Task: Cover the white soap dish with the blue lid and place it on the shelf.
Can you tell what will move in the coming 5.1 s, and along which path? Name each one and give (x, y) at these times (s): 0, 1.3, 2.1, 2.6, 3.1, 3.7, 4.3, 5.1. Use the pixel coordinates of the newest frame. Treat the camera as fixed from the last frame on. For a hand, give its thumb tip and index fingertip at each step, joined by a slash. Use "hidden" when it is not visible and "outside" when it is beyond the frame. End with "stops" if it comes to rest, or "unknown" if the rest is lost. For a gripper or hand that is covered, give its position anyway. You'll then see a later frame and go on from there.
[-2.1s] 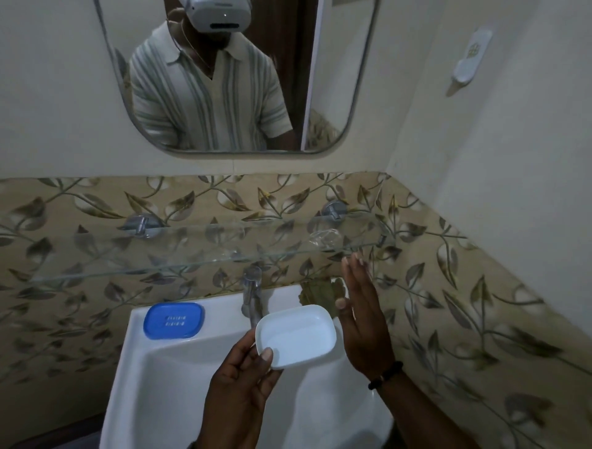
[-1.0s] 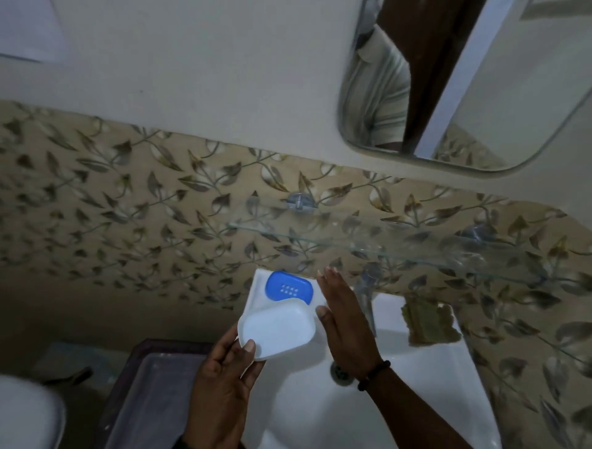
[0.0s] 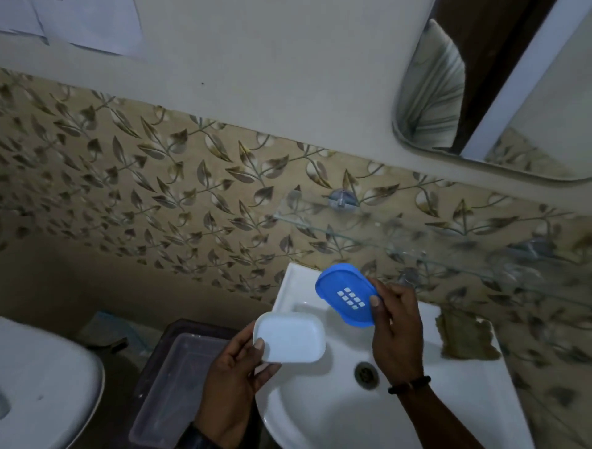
white soap dish: (290, 337) (458, 334) (526, 375) (513, 368) (492, 372) (395, 331) (322, 285) (322, 285)
blue slotted lid: (350, 295) (456, 369) (519, 398) (503, 392) (484, 397) (390, 355) (320, 302) (319, 301)
left hand: (266, 346)/(265, 327) (455, 391)/(424, 323) (553, 421)/(497, 328) (551, 404)/(490, 332) (473, 386)/(467, 341) (391, 370)/(381, 306) (311, 302)/(310, 272) (311, 295)/(310, 270)
right hand: (378, 296)/(371, 277) (541, 356)/(511, 322) outside/(582, 363) (543, 408)/(571, 353) (532, 398)/(549, 359) (412, 365)/(415, 313) (329, 302)/(333, 270) (326, 301)/(332, 271)

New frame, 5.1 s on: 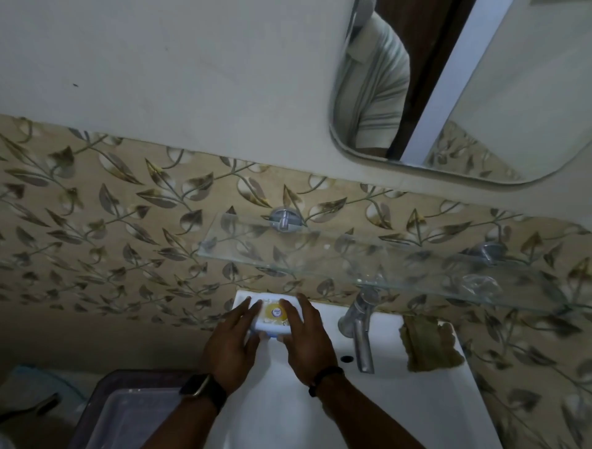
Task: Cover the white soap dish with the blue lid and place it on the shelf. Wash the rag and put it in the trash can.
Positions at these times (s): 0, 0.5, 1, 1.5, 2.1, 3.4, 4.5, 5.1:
white soap dish: (275, 316) (334, 275) (385, 251) (387, 252) (388, 250) (388, 250) hidden hidden
blue slotted lid: (274, 334) (335, 238) (376, 272) (377, 272) (380, 271) (380, 271) hidden hidden
olive green rag: (431, 343) (431, 343) (431, 343) (431, 343) (431, 343) (421, 365) (107, 434) (129, 426)
left hand: (261, 333)/(258, 302) (315, 314)/(297, 264) (377, 274)/(368, 236) (376, 274)/(346, 229) (417, 393)/(418, 353) (461, 418)/(434, 354) outside outside/(81, 429)
right hand: (280, 335)/(284, 299) (352, 300)/(361, 272) (406, 276)/(406, 240) (407, 280)/(421, 236) (427, 361)/(424, 343) (470, 365)/(474, 341) (100, 431)/(99, 398) (122, 414)/(135, 393)

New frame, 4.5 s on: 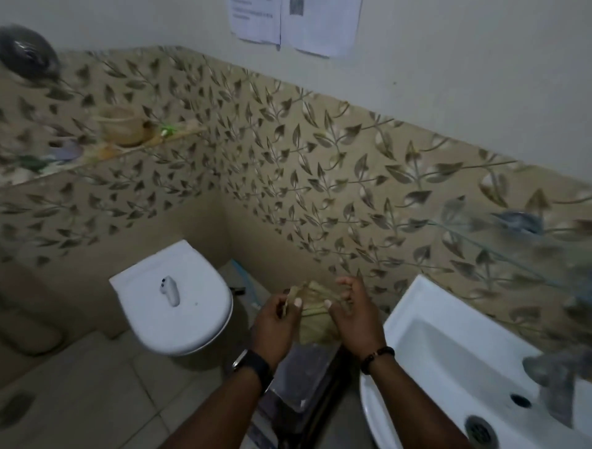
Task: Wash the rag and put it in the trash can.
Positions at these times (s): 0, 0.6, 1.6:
olive green rag: (314, 313) (295, 325) (295, 326)
left hand: (298, 300)/(300, 306) (285, 324)/(280, 308) (286, 346)/(289, 325)
right hand: (328, 303)/(335, 283) (304, 314)/(312, 308) (289, 346)/(294, 324)

